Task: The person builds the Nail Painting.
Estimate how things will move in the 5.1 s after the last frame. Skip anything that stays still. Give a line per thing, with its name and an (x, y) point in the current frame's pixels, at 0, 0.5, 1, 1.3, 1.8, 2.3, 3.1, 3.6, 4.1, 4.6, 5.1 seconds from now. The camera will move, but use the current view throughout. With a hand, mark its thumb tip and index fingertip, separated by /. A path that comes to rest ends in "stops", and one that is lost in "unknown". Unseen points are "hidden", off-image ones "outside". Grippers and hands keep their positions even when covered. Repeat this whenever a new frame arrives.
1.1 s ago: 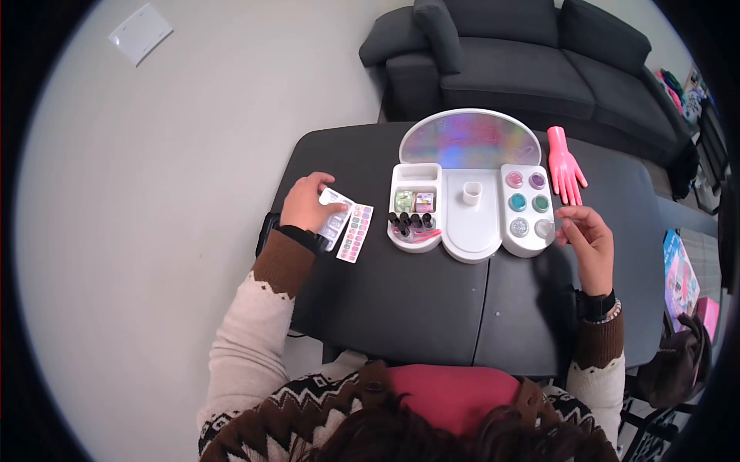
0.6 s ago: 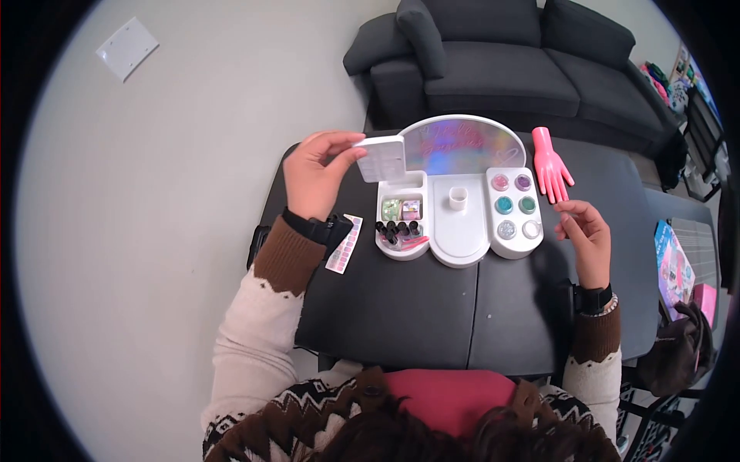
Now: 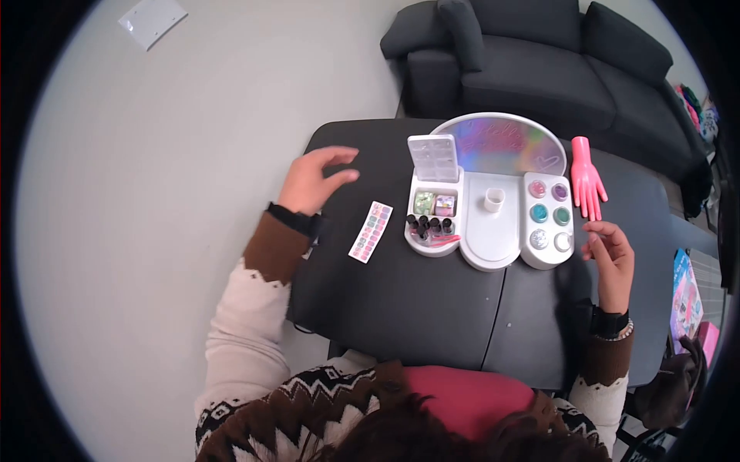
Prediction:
clear sheet of adhesive nail tabs: hidden (310, 226) (428, 161) (434, 168) stops
colorful nail sticker strip: (370, 232) (370, 232) (370, 232) (370, 232) (367, 248) (388, 228) (440, 171) stops
small nail gem packet: hidden (307, 249) (307, 249) (307, 249) (307, 249) (307, 249) (307, 249) (310, 244) (319, 249) (418, 176) hidden
left hand: (351, 174)/(352, 149) (306, 229)/(313, 203) (412, 154)/(420, 143) (425, 165)/(430, 157) (378, 206)/(373, 197) (366, 203)/(363, 199) (303, 243)/(300, 223) (308, 245)/(303, 238) (316, 244)/(313, 239) (414, 174)/(409, 171) (397, 205)/(402, 200)
right hand: (593, 232)/(588, 224) (588, 233)/(583, 223) (585, 233)/(581, 224) (584, 234)/(579, 225) (582, 234)/(578, 225) (532, 251)/(525, 233) (452, 165)/(447, 161) (452, 180)/(451, 145) (621, 189)/(626, 172) (594, 198)/(601, 174) (597, 204)/(612, 176)

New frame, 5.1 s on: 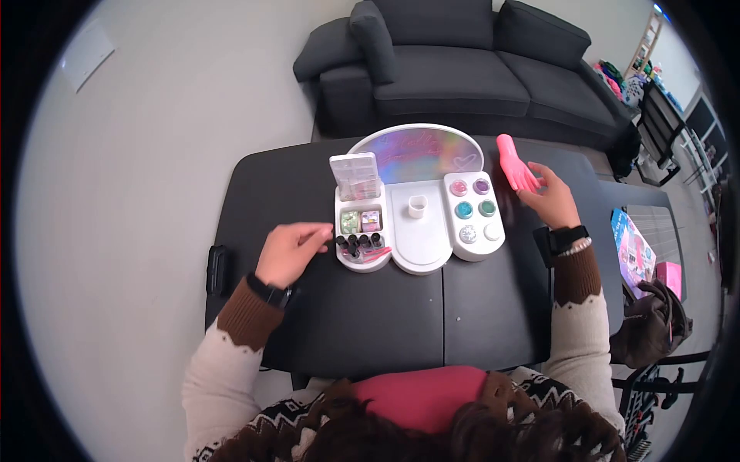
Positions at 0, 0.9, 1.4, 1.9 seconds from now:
pink practice hand: (516, 166) (413, 192) (415, 196) (418, 204)
left hand: (326, 229)/(330, 224) (332, 256)/(328, 227) (332, 246)/(326, 220) (268, 218)/(277, 253)
right hand: (520, 191)/(532, 162) (428, 235)/(427, 186) (424, 240)/(429, 193) (577, 200)/(553, 237)

